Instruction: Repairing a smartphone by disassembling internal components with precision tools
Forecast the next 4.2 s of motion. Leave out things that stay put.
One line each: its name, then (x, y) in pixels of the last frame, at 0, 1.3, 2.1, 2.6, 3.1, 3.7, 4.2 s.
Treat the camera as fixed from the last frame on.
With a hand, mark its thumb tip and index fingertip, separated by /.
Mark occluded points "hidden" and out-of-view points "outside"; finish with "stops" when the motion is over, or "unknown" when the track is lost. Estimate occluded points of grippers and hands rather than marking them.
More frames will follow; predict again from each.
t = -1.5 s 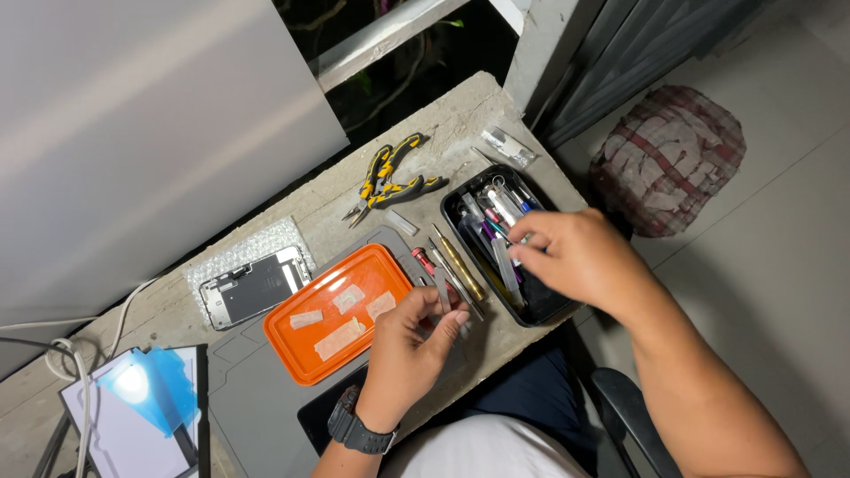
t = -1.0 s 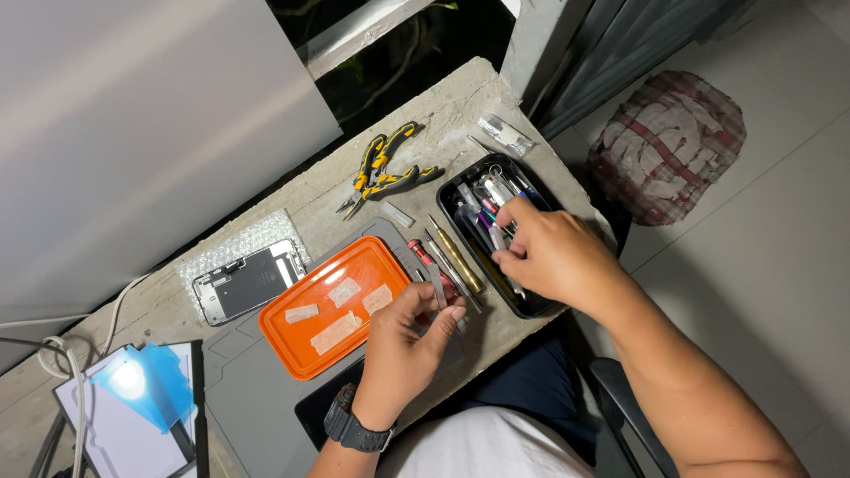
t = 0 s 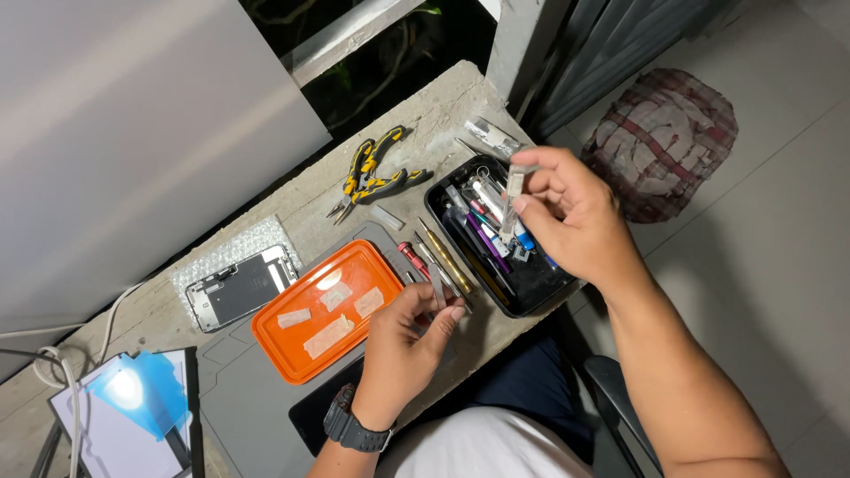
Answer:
clear plastic tube case: (511, 202) (565, 140) (535, 184) stops
black-handled craft knife: hidden hidden hidden hidden (486, 190) (490, 201) (514, 186)
right hand: (516, 203)/(512, 166) (565, 151)/(565, 140) (518, 204)/(512, 203) (469, 234)/(475, 233) (492, 200)/(494, 194) (491, 196)/(491, 185) (518, 178)/(514, 132)

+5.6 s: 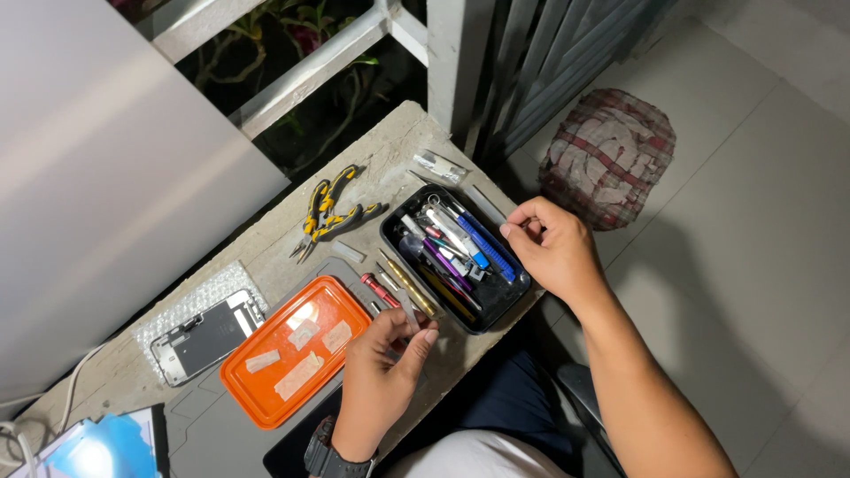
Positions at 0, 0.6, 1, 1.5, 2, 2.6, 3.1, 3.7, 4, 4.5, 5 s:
flat metal tweezers: (409, 311) (392, 310) (393, 309) (392, 311) (388, 314) (390, 314) (398, 308) (380, 305) (341, 305) (256, 348) (221, 388)
left hand: (432, 332)/(418, 336) (415, 330)/(405, 333) (416, 330)/(409, 320) (416, 333)/(407, 320) (410, 335)/(403, 324) (410, 335)/(404, 324) (422, 331)/(413, 320) (403, 327)/(396, 315) (366, 331)/(357, 314) (264, 354)/(284, 364) (246, 407)/(237, 419)
right hand: (508, 228)/(511, 232) (459, 276)/(444, 270) (457, 272)/(454, 271) (446, 271)/(446, 258) (454, 260)/(453, 246) (460, 252)/(457, 248) (458, 254)/(451, 248) (477, 230)/(470, 207) (473, 228)/(468, 203) (362, 349)/(360, 346) (369, 339)/(377, 343)

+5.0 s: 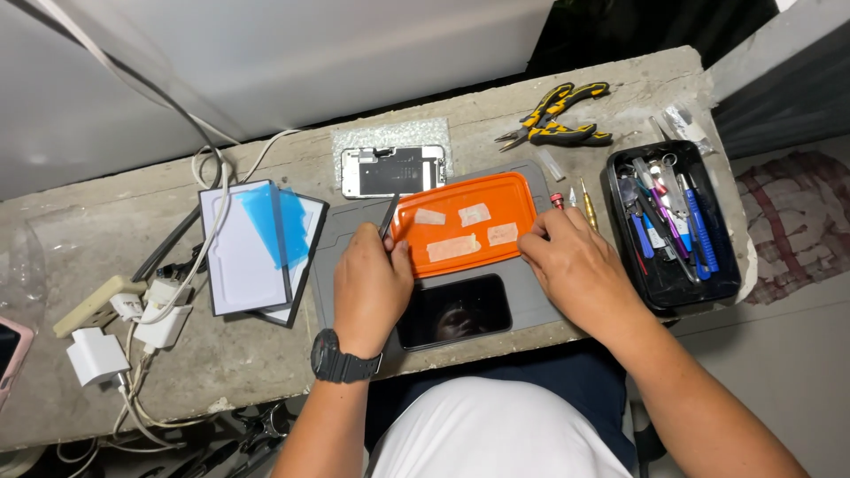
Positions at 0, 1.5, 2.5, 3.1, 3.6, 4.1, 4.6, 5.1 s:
flat metal tweezers: (388, 220) (150, 297) (335, 252) (390, 233) (355, 228) (348, 228) (322, 256) (368, 239)
orange plastic lid with tape strips: (464, 223) (265, 236) (249, 245) stops
black plastic box of tools: (672, 226) (672, 226) (672, 226) (666, 225) (675, 224) (631, 186) (443, 238) (439, 236)
left hand: (399, 248)/(387, 254) (196, 295)/(189, 311) (361, 272)/(337, 288) (412, 255)/(384, 269) (385, 249)/(360, 263) (378, 245)/(355, 260) (355, 270)/(330, 290) (388, 256)/(363, 272)
right hand: (529, 254)/(535, 261) (373, 285)/(369, 277) (542, 246)/(539, 242) (621, 255)/(630, 223) (626, 255)/(641, 244) (601, 247)/(600, 240) (464, 278)/(459, 283) (475, 280)/(471, 257)

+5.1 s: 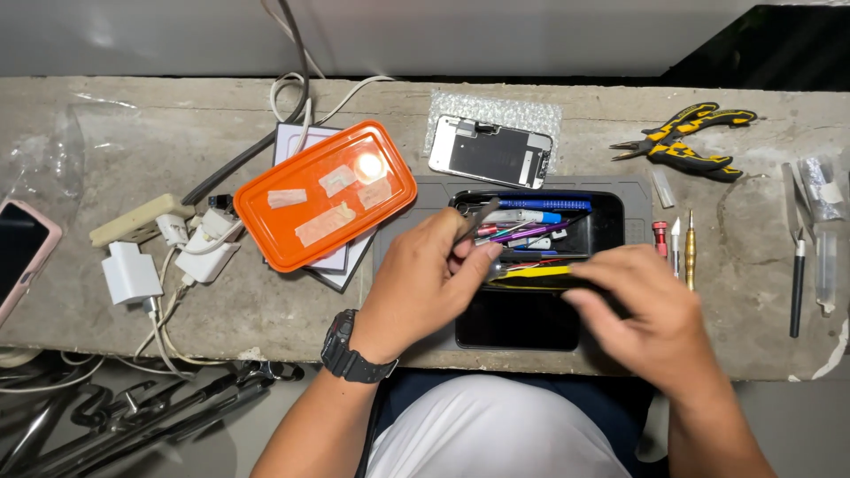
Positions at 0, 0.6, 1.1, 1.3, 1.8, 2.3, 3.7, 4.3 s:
flat metal tweezers: (473, 224) (629, 237) (616, 251) (570, 256) (564, 250) (564, 246) (763, 209) (736, 240)
left hand: (492, 248)/(458, 259) (600, 262)/(569, 258) (490, 261)/(482, 237) (482, 251)/(483, 241) (488, 235)/(487, 227) (477, 232)/(486, 213) (488, 234)/(483, 222) (494, 236)/(493, 217)
right hand: (572, 294)/(574, 270) (625, 243)/(614, 234) (597, 266)/(611, 245) (566, 266)/(571, 251) (553, 257)/(552, 252) (556, 250)/(558, 245) (741, 232)/(748, 213) (719, 254)/(717, 248)

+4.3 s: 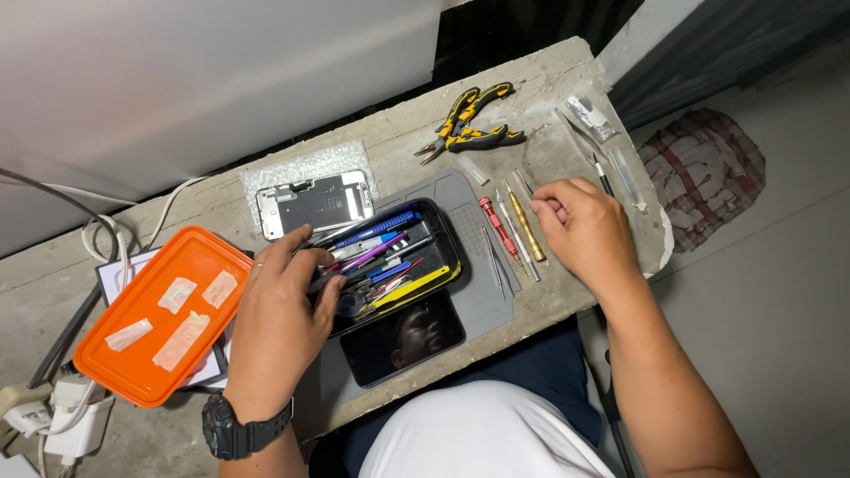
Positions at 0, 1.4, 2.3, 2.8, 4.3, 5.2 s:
black plastic box of tools: (380, 263) (391, 256) (601, 198) (577, 202) (568, 196) (568, 196)
red precision screwdriver: (499, 227) (499, 227) (499, 227) (499, 227) hidden (400, 219)
left hand: (337, 279)/(328, 263) (301, 251)/(309, 225) (379, 257)/(372, 241) (381, 259)/(372, 244) (313, 260)/(309, 245) (300, 249)/(290, 178)
right hand: (539, 204)/(536, 200) (470, 235)/(465, 215) (657, 254)/(656, 218) (627, 254)/(613, 241) (497, 220)/(484, 205) (408, 213)/(406, 193)

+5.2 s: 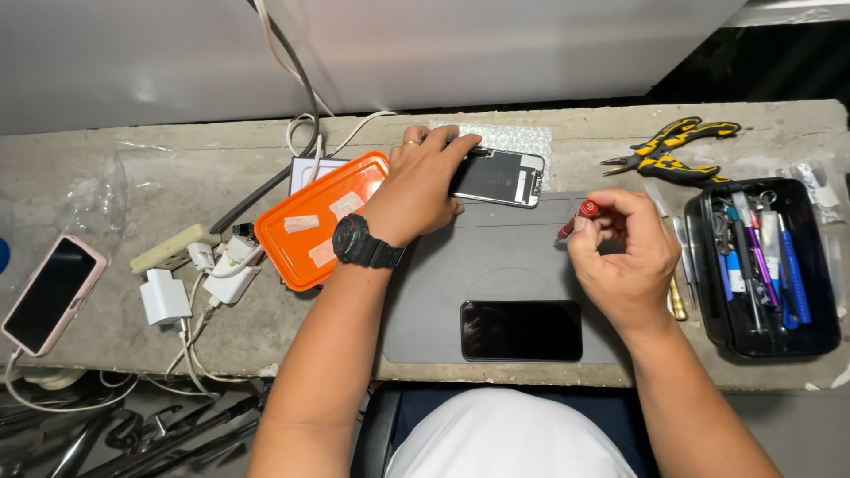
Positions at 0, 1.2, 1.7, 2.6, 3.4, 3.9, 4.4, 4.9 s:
red precision screwdriver: (576, 220) (631, 199) (591, 163) (586, 175) (561, 184) (563, 174) (565, 168) (570, 164)
phone screen assembly: (486, 175) (502, 201) stops
left hand: (451, 211)/(473, 142) (468, 210)/(480, 191) (517, 209)/(499, 195) (530, 211)/(507, 199) (531, 208)/(508, 197) stops
right hand: (587, 218)/(596, 198) (605, 208)/(670, 161) (566, 180)/(628, 124) (566, 187)/(625, 131) (548, 196)/(569, 153) (548, 188)/(574, 133) (552, 180)/(580, 128) (546, 177)/(584, 124)

